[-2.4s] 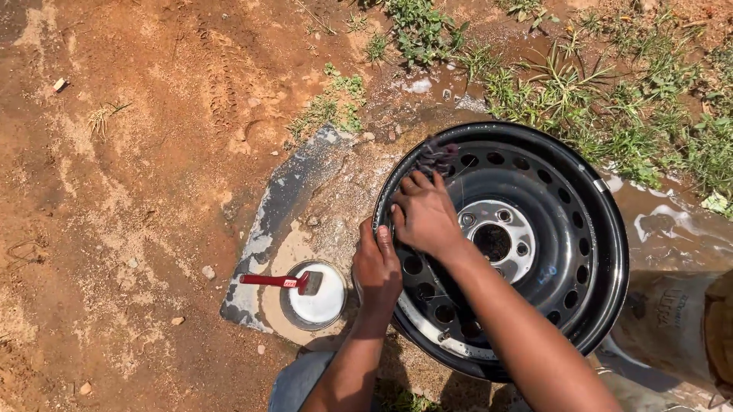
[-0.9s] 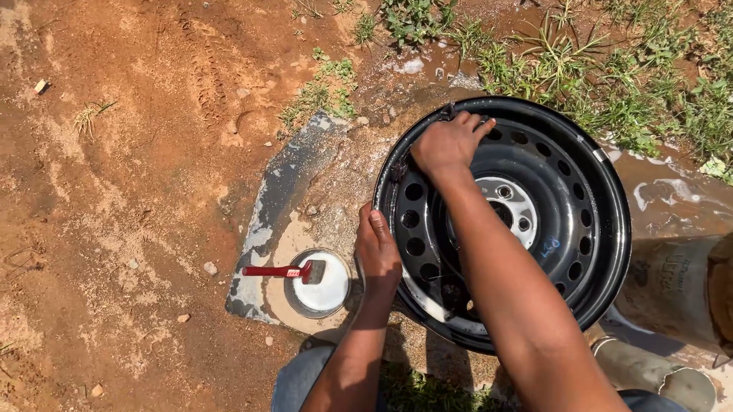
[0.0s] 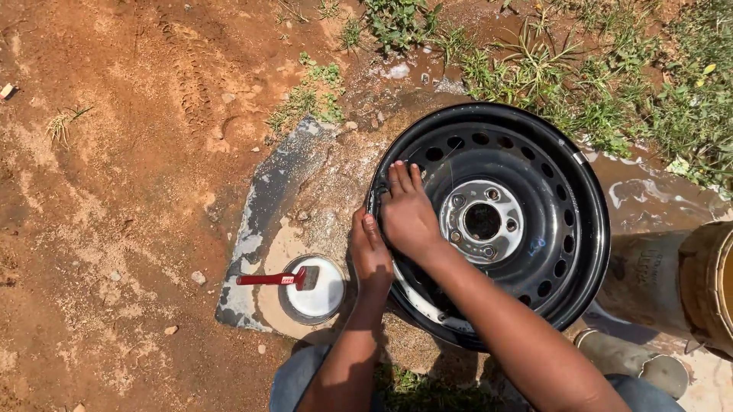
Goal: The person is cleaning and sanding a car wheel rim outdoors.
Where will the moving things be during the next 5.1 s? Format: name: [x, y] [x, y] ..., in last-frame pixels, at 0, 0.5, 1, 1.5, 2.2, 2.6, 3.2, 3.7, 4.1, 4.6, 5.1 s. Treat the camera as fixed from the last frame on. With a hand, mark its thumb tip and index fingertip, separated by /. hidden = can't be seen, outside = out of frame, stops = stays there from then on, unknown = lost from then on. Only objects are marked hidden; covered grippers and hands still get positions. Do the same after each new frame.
dark purple striped rag: [387, 187] [397, 273] [425, 216] [496, 309] [568, 279] [483, 285] [437, 269] [412, 165] [494, 139] [508, 150] [522, 162]
left hand: [368, 214]/[373, 205] [350, 211]/[362, 209] [358, 209]/[361, 203] [358, 207]/[365, 202] [355, 206]/[365, 204] [354, 210]/[358, 203] [358, 211]/[361, 202] [355, 210]/[357, 200] [355, 209]/[352, 201] [354, 210]/[361, 208] [357, 210]/[361, 206]
right hand: [385, 209]/[395, 191] [432, 312]/[393, 289] [441, 235]/[444, 219] [515, 349]/[495, 323] [545, 316]/[575, 278] [493, 306]/[499, 288] [429, 300]/[428, 256] [403, 174]/[400, 147] [487, 159]/[491, 123] [438, 176]/[428, 146] [505, 171]/[546, 138]

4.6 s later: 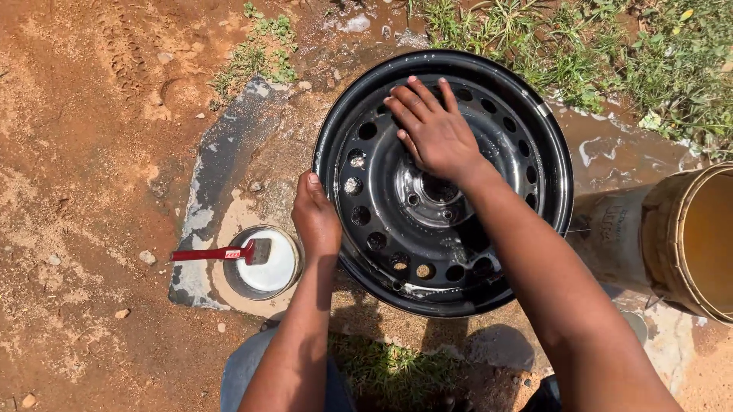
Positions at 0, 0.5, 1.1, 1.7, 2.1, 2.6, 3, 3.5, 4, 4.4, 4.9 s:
dark purple striped rag: [471, 111] [485, 122] [494, 124] [489, 191] [508, 221] [423, 225] [379, 188] [413, 156] [407, 210] [406, 234] [422, 233]
right hand: [400, 139]/[389, 105] [468, 133]/[509, 97] [475, 152]/[496, 116] [488, 180]/[540, 152] [475, 227]/[520, 202] [414, 265]/[424, 221] [365, 229]/[377, 183] [364, 191]/[400, 157] [385, 235]/[406, 188] [405, 243]/[418, 198] [414, 233]/[428, 177]

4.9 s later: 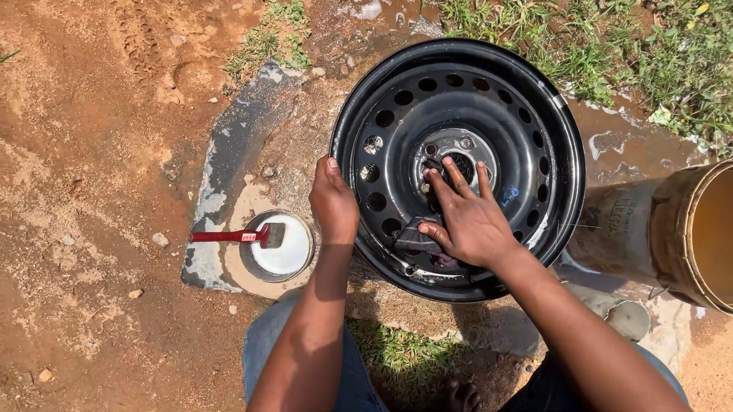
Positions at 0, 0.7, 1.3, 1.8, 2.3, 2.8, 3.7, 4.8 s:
dark purple striped rag: [428, 223] [434, 215] [423, 208] [422, 196] [425, 206] [426, 173] [419, 162] [410, 190]
right hand: [420, 223]/[436, 167] [447, 202]/[438, 177] [428, 191]/[417, 165] [428, 174]/[420, 148] [441, 210]/[422, 191] [452, 154]/[442, 133] [463, 158]/[442, 133] [437, 191]/[415, 157]

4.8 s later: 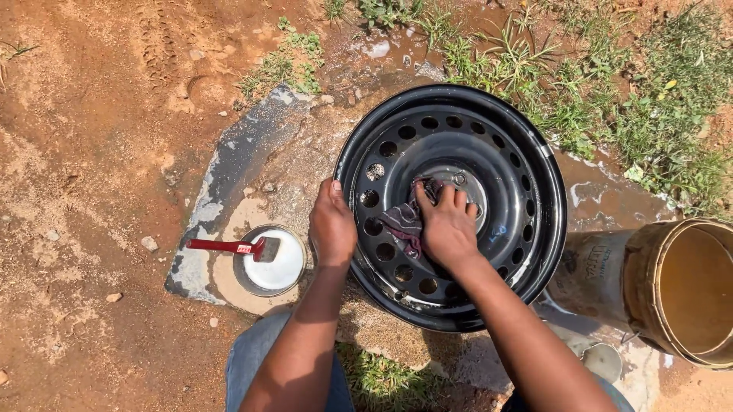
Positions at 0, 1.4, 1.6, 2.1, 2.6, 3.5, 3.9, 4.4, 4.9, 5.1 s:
dark purple striped rag: [410, 217] [402, 256] [418, 257] [451, 256] [456, 254] [447, 229] [446, 228] [444, 218] [439, 218] [425, 211]
left hand: [336, 184]/[338, 180] [329, 186]/[331, 193] [329, 187]/[332, 196] [328, 188]/[323, 194] [332, 190]/[325, 196] [329, 196]/[323, 205] stops
right hand: [435, 221]/[417, 187] [444, 270]/[420, 231] [461, 273]/[438, 235] [497, 242]/[474, 222] [488, 259]/[478, 249] [457, 228]/[463, 188] [456, 225]/[463, 188] [461, 217]/[455, 187] [457, 205]/[448, 179] [426, 203]/[419, 182]

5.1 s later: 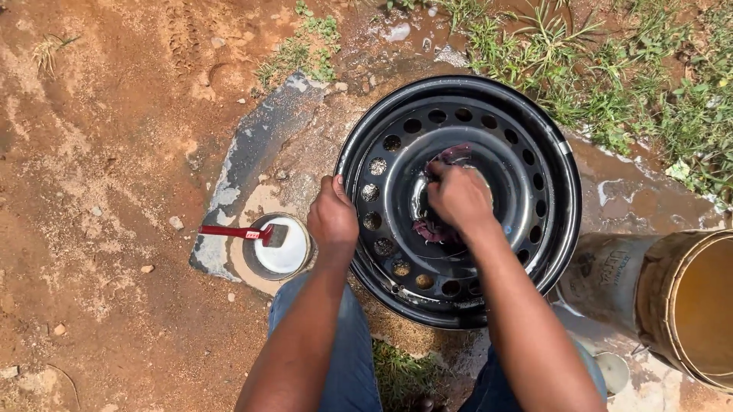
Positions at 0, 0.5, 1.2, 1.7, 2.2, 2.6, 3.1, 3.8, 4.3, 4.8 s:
dark purple striped rag: [442, 195] [443, 191] [450, 199] [446, 198] [443, 197] [452, 209] [445, 211] [443, 219] [454, 213] [457, 199]
right hand: [443, 186]/[439, 164] [447, 210]/[437, 170] [473, 208]/[467, 167] [452, 196]/[451, 169] [449, 189]/[448, 169] [465, 226]/[471, 198] [444, 234]/[462, 213] [461, 217]/[453, 219] [453, 212]/[463, 209] [468, 210]/[467, 203]

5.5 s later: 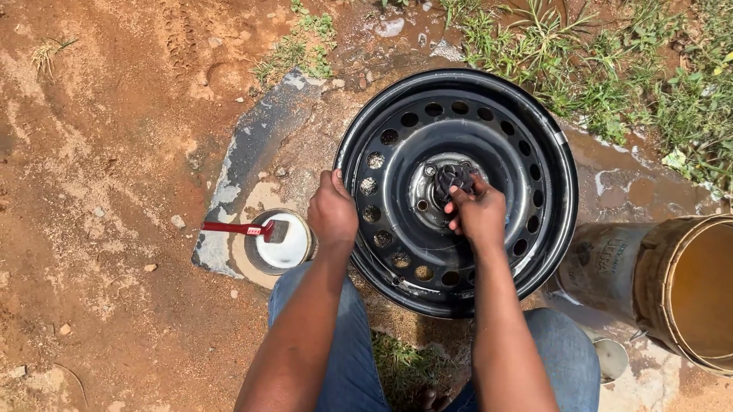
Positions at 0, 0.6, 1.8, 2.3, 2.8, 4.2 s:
dark purple striped rag: [454, 183] [418, 187] [433, 218] [438, 217] [420, 200] [440, 186]
right hand: [456, 189]/[469, 174] [409, 208]/[420, 197] [432, 246]/[448, 220] [439, 241]/[457, 226] [445, 227]/[423, 190] [480, 190]/[467, 163]

